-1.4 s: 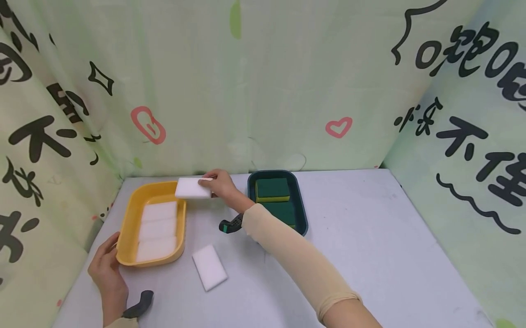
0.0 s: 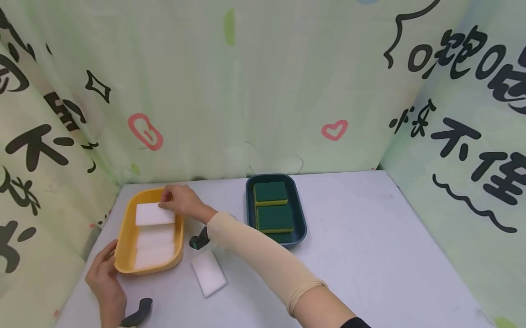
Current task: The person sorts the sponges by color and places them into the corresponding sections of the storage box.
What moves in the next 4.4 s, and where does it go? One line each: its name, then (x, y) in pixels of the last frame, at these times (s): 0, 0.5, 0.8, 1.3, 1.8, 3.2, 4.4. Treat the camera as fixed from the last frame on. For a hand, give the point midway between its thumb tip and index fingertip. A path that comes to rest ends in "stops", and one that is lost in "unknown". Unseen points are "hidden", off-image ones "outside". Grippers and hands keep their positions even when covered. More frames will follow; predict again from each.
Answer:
white sponge: (155, 214) (155, 217) (154, 218) (155, 217) (155, 218) (163, 221) (163, 221)
left hand: (125, 245) (125, 245) (125, 245) (124, 244) (125, 245) (126, 243) (140, 234)
right hand: (172, 203) (171, 207) (171, 209) (171, 208) (175, 213) (199, 234) (203, 271)

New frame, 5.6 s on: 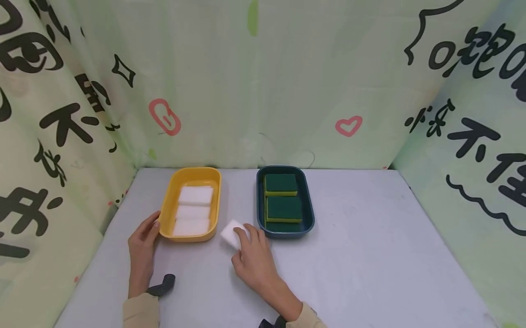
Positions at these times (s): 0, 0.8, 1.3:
white sponge: (235, 235) (206, 213) (196, 208)
right hand: (244, 238) (218, 216) (208, 213)

